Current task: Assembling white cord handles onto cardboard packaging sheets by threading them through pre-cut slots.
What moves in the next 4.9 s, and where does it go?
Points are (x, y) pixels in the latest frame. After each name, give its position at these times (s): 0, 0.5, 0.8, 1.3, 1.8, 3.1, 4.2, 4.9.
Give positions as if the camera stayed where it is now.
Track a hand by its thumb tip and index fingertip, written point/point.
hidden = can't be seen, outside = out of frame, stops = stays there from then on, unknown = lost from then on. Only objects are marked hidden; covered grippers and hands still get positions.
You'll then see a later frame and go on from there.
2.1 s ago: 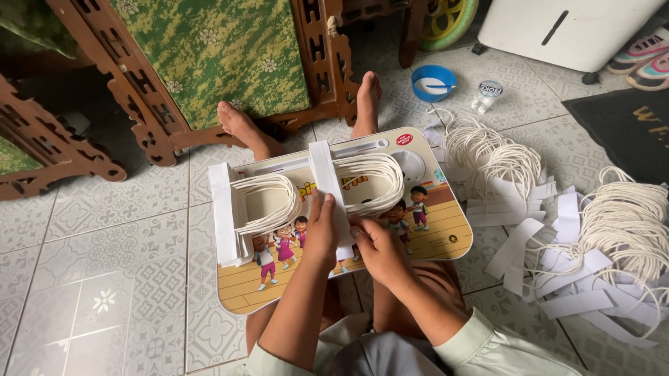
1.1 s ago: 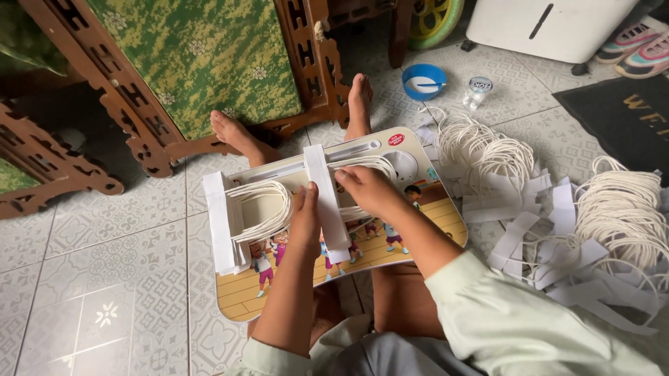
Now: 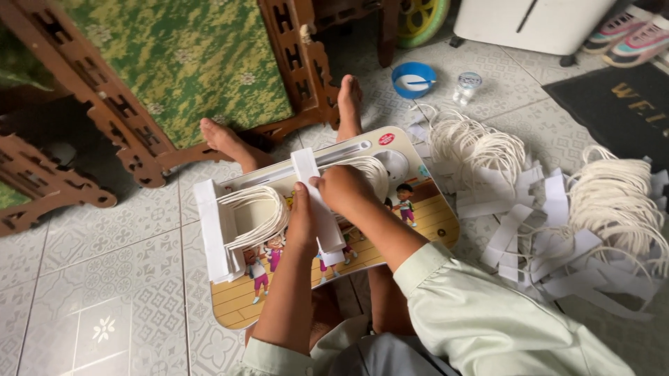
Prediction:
white cord handle with paper strip: hidden hidden hidden hidden (503, 177) (405, 194) (231, 234) (226, 237)
left hand: (300, 176)/(308, 180) (295, 175)/(303, 183) (345, 191)/(324, 162) (510, 237)/(503, 231) (481, 218)/(461, 210) (421, 189)/(421, 191) (249, 235)/(254, 240) (238, 241)/(241, 233)
right hand: (318, 180)/(329, 191) (323, 186)/(331, 181) (373, 193)/(369, 179) (526, 206)/(522, 201) (517, 192)/(520, 187) (453, 217)/(458, 212) (315, 242)/(299, 247) (312, 224)/(305, 220)

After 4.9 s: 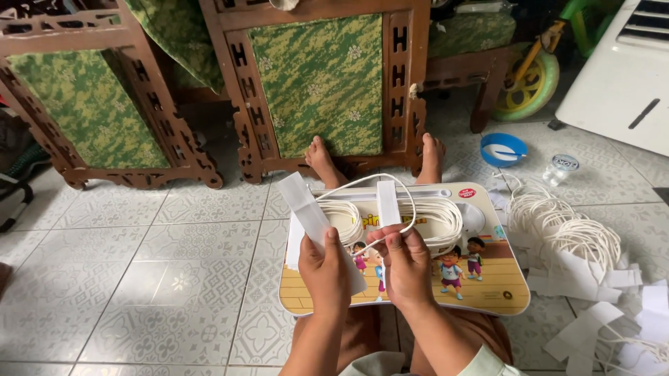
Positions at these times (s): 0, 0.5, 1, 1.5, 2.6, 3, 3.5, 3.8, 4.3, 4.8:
white cord handle with paper strip: (322, 228) (307, 236) (303, 246) (292, 263) (300, 237) (315, 240) (310, 239) (312, 239) (310, 239) (319, 243)
left hand: (331, 233)/(332, 229) (318, 243)/(319, 243) (318, 258)/(317, 250) (294, 249)/(299, 257) (311, 243)/(321, 248) (325, 246)/(335, 246) (319, 246)/(329, 251) (323, 250)/(329, 258) (321, 248)/(325, 262) (330, 254)/(326, 274)
right hand: (391, 238)/(386, 234) (378, 234)/(373, 221) (333, 223)/(326, 225) (332, 234)/(325, 238) (406, 250)/(383, 255) (356, 276)/(353, 271) (366, 280)/(362, 278) (377, 277)/(369, 280) (406, 266)/(394, 274) (431, 232)/(424, 251)

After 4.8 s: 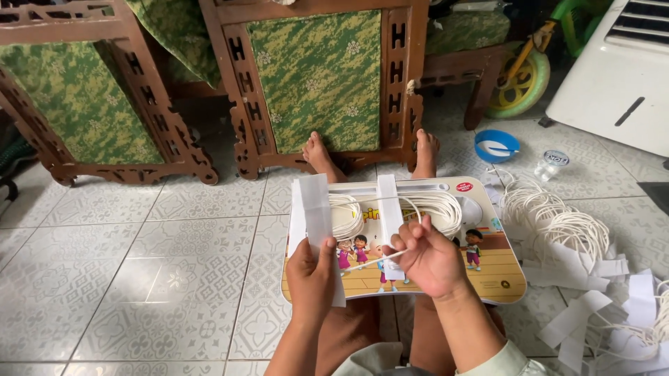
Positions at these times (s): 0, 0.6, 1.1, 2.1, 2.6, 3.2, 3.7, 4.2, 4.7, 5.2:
white cord handle with paper strip: (321, 230) (350, 241) (311, 211) (299, 219) (301, 218) (305, 221) stops
left hand: (331, 241)/(327, 260) (359, 259)/(350, 263) (298, 240)/(297, 232) (281, 222)/(279, 220) (271, 178)/(284, 185) (281, 182)/(298, 191) (282, 195)/(295, 207) (291, 194)/(303, 207) (297, 207)/(291, 210) (298, 210)/(295, 209)
right hand: (429, 217)/(422, 235) (366, 216)/(365, 186) (323, 173)/(319, 165) (304, 184)/(302, 177) (308, 202)/(314, 196) (315, 204)/(317, 202) (315, 222)/(332, 227) (320, 230)/(329, 233) (330, 231)/(331, 225) (332, 233)/(332, 232)

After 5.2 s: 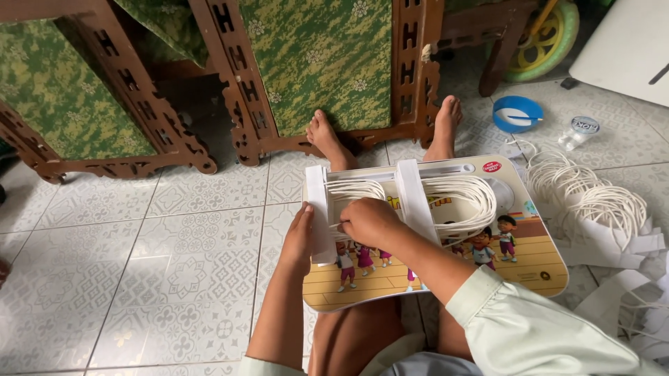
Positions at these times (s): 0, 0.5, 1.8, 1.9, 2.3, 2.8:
white cord handle with paper strip: (320, 215) (321, 213) (318, 202) stops
left hand: (308, 204)/(303, 201) (310, 205)/(307, 202) (336, 220)/(310, 198) stops
right hand: (346, 226)/(345, 225) (346, 229)/(343, 225) (353, 201)/(353, 180) (356, 196)/(358, 187) (355, 195)/(356, 182) (357, 195)/(361, 189)

